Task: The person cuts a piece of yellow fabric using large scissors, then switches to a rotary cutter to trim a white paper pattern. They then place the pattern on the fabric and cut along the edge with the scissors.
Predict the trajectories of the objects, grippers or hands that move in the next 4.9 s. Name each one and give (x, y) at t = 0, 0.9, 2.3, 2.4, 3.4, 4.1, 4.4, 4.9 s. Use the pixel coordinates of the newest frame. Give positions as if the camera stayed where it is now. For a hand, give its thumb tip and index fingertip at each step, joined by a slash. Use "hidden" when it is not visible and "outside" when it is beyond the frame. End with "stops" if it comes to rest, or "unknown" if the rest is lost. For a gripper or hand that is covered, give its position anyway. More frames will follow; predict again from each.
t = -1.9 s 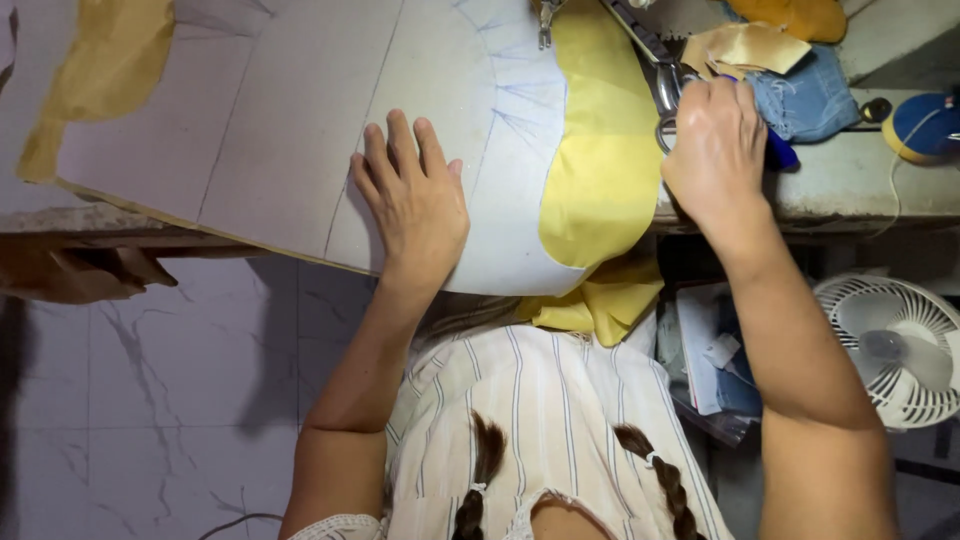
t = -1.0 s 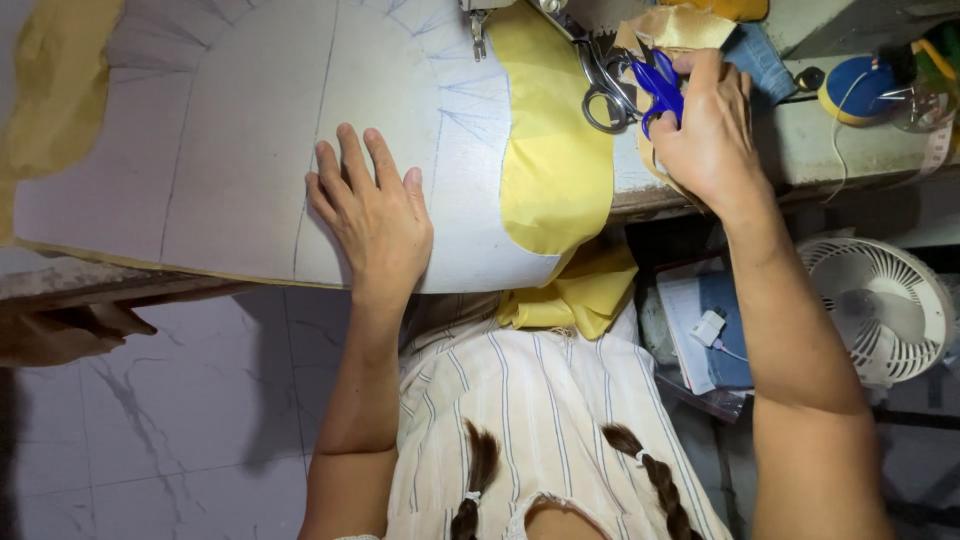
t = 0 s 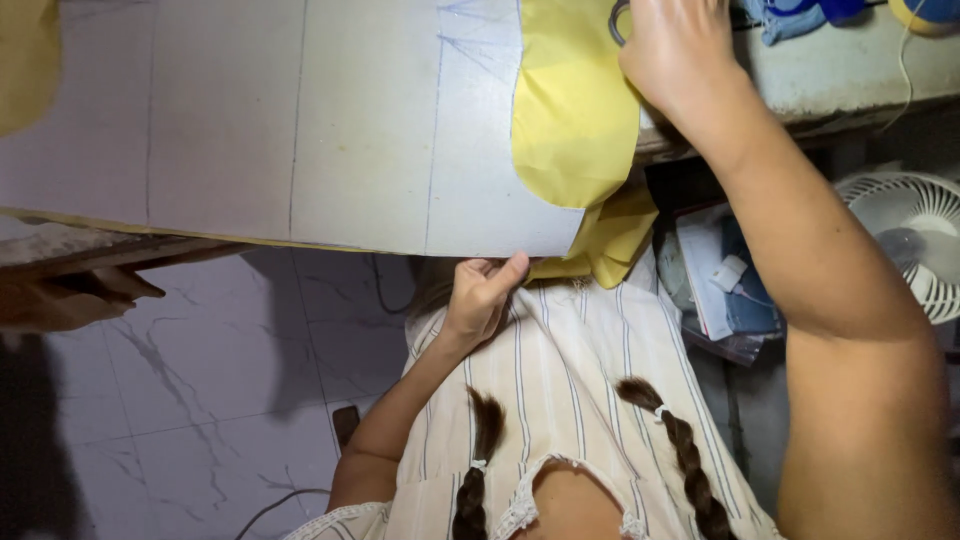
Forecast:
large metal scissors: (618, 21) (682, 351) (638, 301) (636, 301) (635, 295) (632, 305) (623, 324) (626, 308)
white pattern piece with blue lines: (297, 105) (349, 117) (340, 108) (341, 107) (337, 108) (310, 120) (288, 191) (294, 207)
yellow fabric: (574, 105) (605, 88) (597, 92) (598, 92) (594, 88) (575, 125) (552, 174) (557, 178)
tan fabric scrap: (703, 5) (694, 102) stops
left hand: (528, 252)/(528, 232) (614, 203)/(596, 206) (595, 212)/(584, 206) (598, 207)/(587, 201) (592, 217)/(583, 212) (551, 256)/(539, 252) (504, 300)/(498, 281) (504, 303)/(502, 286)
right hand: (659, 45)/(637, 15) (659, 382)/(666, 395) (611, 326)/(615, 349) (611, 329)/(614, 348) (607, 316)/(614, 345) (631, 351)/(636, 368) (644, 369)/(665, 360) (654, 359)/(694, 328)

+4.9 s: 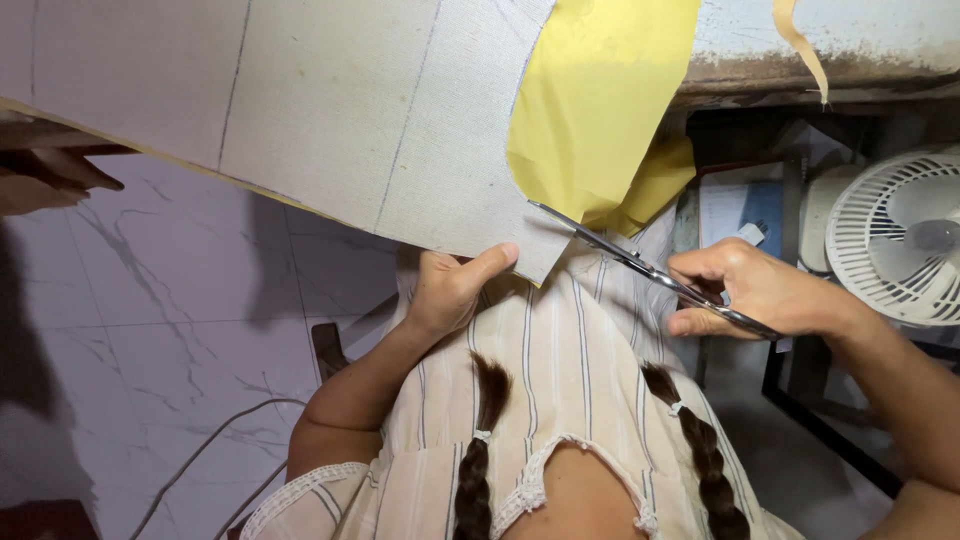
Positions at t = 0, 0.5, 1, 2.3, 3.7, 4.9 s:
white pattern piece with blue lines: (270, 98) (263, 98) (275, 97) (279, 96) (287, 97) (304, 104)
yellow fabric: (597, 105) (596, 101) (600, 106) (603, 108) (626, 85) (642, 81)
left hand: (511, 247)/(511, 227) (511, 248)/(512, 228) (513, 249)/(513, 228) (516, 249)/(517, 229) (506, 228)/(498, 202) (526, 242)/(519, 209)
right hand: (665, 329)/(712, 301) (659, 329)/(714, 295) (664, 331)/(714, 301) (659, 336)/(716, 304) (643, 324)/(711, 309) (662, 338)/(681, 338)

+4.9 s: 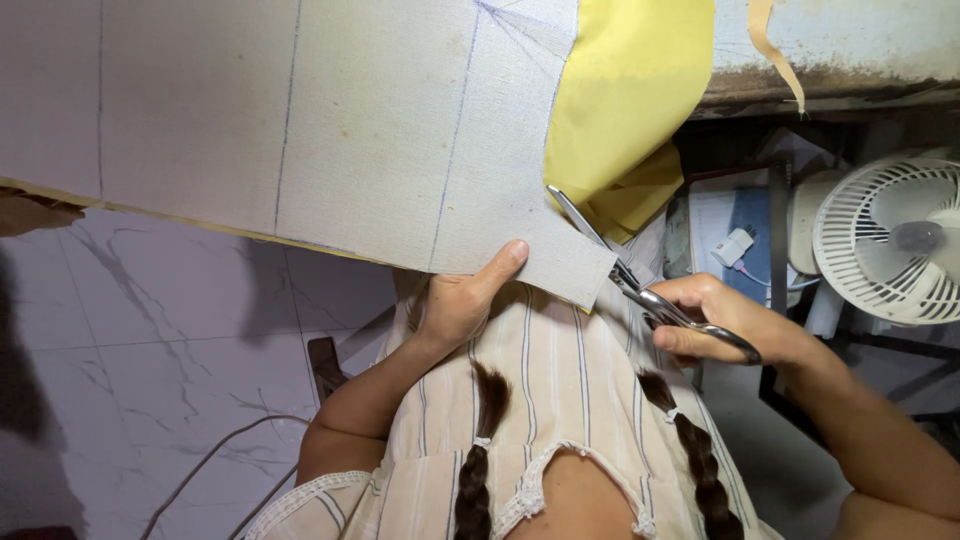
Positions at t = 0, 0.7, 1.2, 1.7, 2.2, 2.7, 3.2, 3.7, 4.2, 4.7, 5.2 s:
large metal scissors: (633, 285) (633, 283) (633, 283) (625, 290) (629, 307) (627, 311) (632, 308) (605, 320) stops
white pattern piece with blue lines: (300, 120) (300, 118) (302, 119) (303, 121) (309, 124) (311, 123) (330, 103) (341, 112) (343, 101) stops
yellow fabric: (627, 93) (628, 93) (629, 94) (631, 94) (639, 91) (643, 86) (666, 73) (670, 79) (677, 70) (674, 78) (678, 67)
left hand: (519, 250)/(511, 218) (520, 252)/(505, 215) (520, 254)/(512, 220) (524, 250)/(512, 208) (536, 255)/(526, 215) (534, 258)/(530, 223) (524, 251)/(557, 207) (528, 239)/(563, 194) (536, 241)/(571, 197) stops
right hand: (654, 341)/(673, 341) (651, 336)/(668, 333) (638, 340)/(690, 324) (611, 341)/(653, 349) (607, 331)/(639, 343) (599, 330)/(632, 343) (607, 330)/(613, 345) (581, 335)/(606, 356) (571, 321)/(589, 353) (579, 321)/(594, 356) (568, 320)/(574, 342)

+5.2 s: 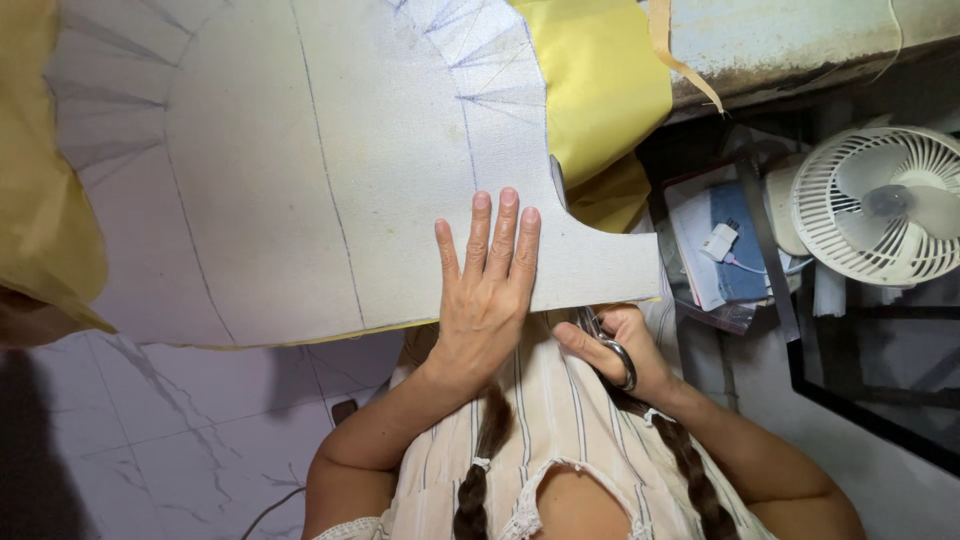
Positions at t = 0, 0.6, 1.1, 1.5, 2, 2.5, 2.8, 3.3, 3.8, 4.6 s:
large metal scissors: (594, 322) (591, 328) (585, 332) (575, 331) (565, 151) (556, 152) (562, 160) (566, 216) (561, 222) (556, 223)
white pattern piece with blue lines: (327, 165) (332, 148) (342, 141) (342, 133) (343, 129) (334, 129) (336, 130) (336, 140) (336, 144) (341, 149)
yellow fabric: (603, 87) (616, 69) (624, 58) (625, 54) (628, 50) (619, 55) (621, 57) (613, 58) (610, 59) (603, 66)
left hand: (517, 258)/(538, 211) (527, 264)/(551, 215) (529, 269)/(555, 217) (523, 272)/(556, 217) (516, 278)/(550, 223) (507, 283)/(543, 230) (509, 290)/(544, 234) (492, 321)/(531, 258) (490, 329)/(531, 265) (507, 395)/(518, 257)
right hand: (565, 329)/(576, 350) (550, 311)/(560, 333) (554, 298)/(564, 323) (595, 279)/(602, 297) (596, 287)/(602, 301) (578, 279)/(583, 293) (559, 272)/(564, 284) (556, 269)/(560, 278) (550, 271)/(557, 284) (543, 273)/(568, 289)

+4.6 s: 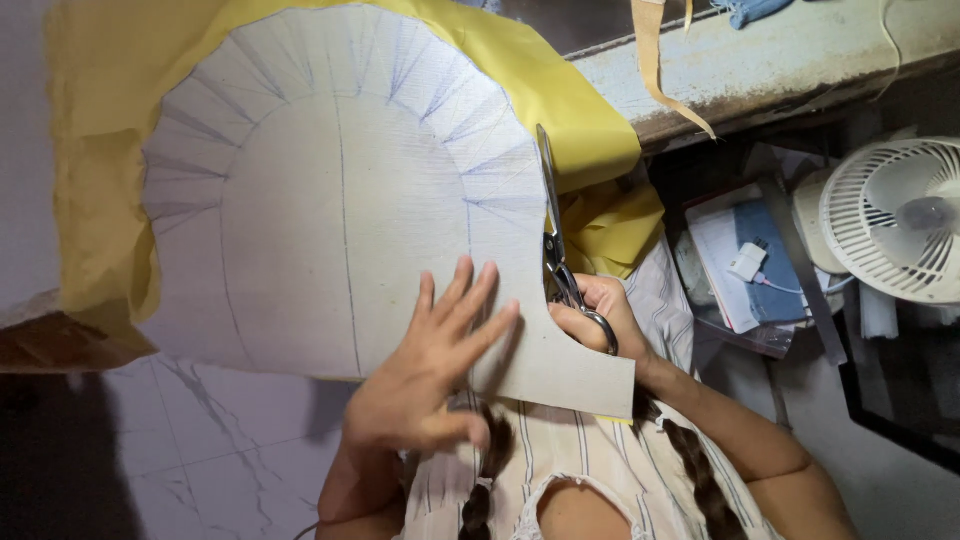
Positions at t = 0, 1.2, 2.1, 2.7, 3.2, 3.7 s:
large metal scissors: (557, 255) (572, 243) (578, 239) (573, 237) (553, 239) (561, 246)
left hand: (500, 422)/(513, 291) (533, 267)/(514, 167) (531, 278)/(517, 177) (539, 264)/(502, 166) (528, 244)/(513, 154) (532, 250)/(525, 160)
right hand: (547, 304)/(571, 318) (562, 292)/(588, 303) (568, 286)/(603, 294) (564, 282)/(593, 292) (542, 282)/(552, 294) (546, 290)/(553, 302)

